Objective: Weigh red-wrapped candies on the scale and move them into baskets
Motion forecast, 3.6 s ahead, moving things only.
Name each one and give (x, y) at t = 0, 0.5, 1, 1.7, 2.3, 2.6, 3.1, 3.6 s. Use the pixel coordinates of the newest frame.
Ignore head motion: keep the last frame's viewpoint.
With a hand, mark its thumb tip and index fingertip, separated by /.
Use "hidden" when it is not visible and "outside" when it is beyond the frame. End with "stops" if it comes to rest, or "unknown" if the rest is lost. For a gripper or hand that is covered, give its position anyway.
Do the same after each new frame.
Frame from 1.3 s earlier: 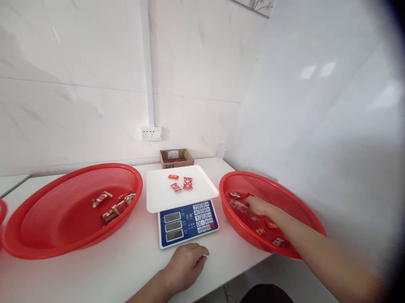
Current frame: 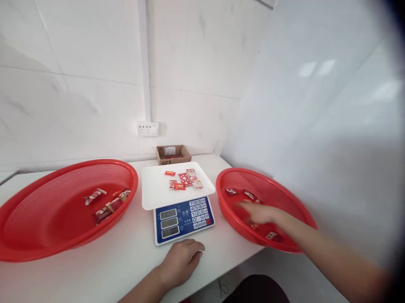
red plastic basket: (263, 210) (263, 210) (263, 210) (263, 210) (263, 210) (263, 210) (273, 215) (280, 208)
red candy with black and white print: hidden hidden (248, 200) (190, 189) stops
right hand: (245, 220)/(236, 206) (246, 225)/(238, 211) (246, 204)/(242, 198) (198, 175)/(197, 167) (244, 192)/(242, 189) unknown

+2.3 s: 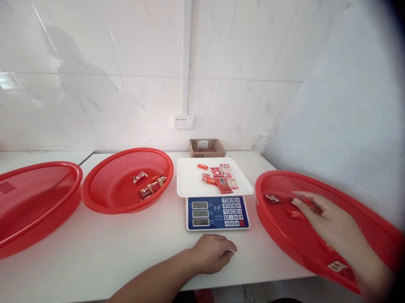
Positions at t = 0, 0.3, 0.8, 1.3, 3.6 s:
red plastic basket: (323, 229) (323, 229) (342, 237) (357, 230) (339, 229)

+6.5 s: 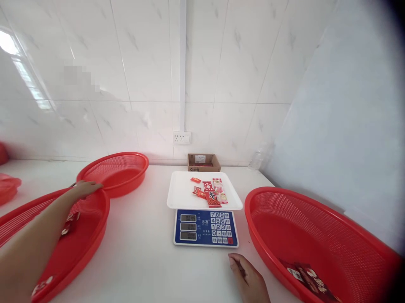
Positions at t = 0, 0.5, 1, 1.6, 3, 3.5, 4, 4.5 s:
red plastic basket: (115, 174) (138, 177) (140, 180) stops
red packet with white dots: (208, 186) (208, 186) (208, 186) (208, 186) (208, 186) (218, 182) (222, 181) hidden
left hand: (103, 178)/(98, 181) (131, 194)/(129, 193) (170, 187)/(169, 179) (217, 205)/(212, 185) (161, 168)/(161, 168) (225, 187)/(214, 180) (222, 188)/(220, 183) unknown

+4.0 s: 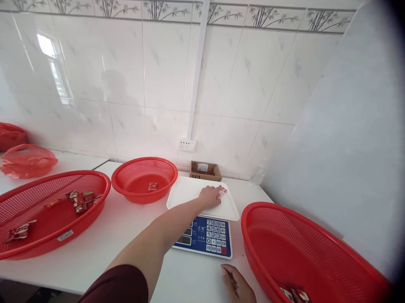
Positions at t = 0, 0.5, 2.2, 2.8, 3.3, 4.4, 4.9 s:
red packet with white dots: (221, 190) hidden hidden hidden hidden hidden (139, 186)
long pink and white packet: (219, 200) (219, 200) (219, 200) (219, 200) (221, 202) hidden (153, 177)

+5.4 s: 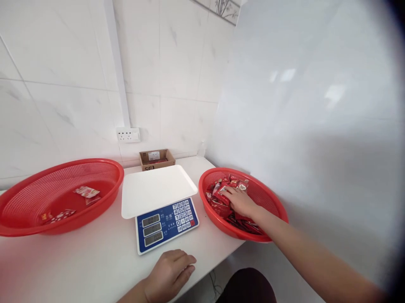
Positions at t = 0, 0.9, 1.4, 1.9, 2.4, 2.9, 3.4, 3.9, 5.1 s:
red packet with gold emblem: (223, 194) (159, 181) stops
small red candy with gold label: hidden hidden hidden hidden (246, 200) (237, 186) (162, 197) (156, 200) (158, 194)
small dark red candy: hidden hidden hidden hidden hidden hidden (184, 172) hidden (171, 184)
left hand: (190, 265)/(196, 263) (182, 254)/(188, 256) (182, 251)/(187, 254) (182, 251)/(186, 254) (182, 252)/(186, 256) (183, 252)/(187, 257) (182, 256)/(187, 256) (184, 259)/(189, 259) (184, 253)/(188, 256)
right hand: (233, 201)/(220, 193) (219, 213)/(209, 199) (244, 191)/(238, 177) (239, 228)/(225, 218) (243, 204)/(239, 201) (230, 188)/(229, 184) (178, 175)/(176, 169) (159, 201)/(158, 187) (255, 202)/(251, 199)

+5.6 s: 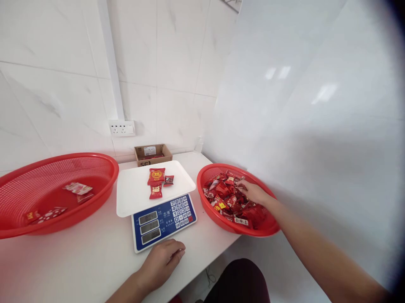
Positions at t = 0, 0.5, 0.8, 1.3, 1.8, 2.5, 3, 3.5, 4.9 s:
dark red candy with white print: (239, 183) (197, 175) (177, 183) (174, 185) (170, 186) stops
left hand: (182, 251)/(186, 254) (182, 254)/(187, 255) (182, 255)/(187, 254) (181, 257)/(186, 256) (185, 261)/(188, 258) (171, 195)/(165, 175) (166, 200)/(163, 176) (181, 190)/(175, 182) (167, 177)/(164, 171)
right hand: (238, 189)/(235, 184) (198, 174)/(197, 177) (171, 184)/(173, 172) (155, 192)/(153, 180) (188, 237)/(185, 235) (187, 246)/(184, 246) stops

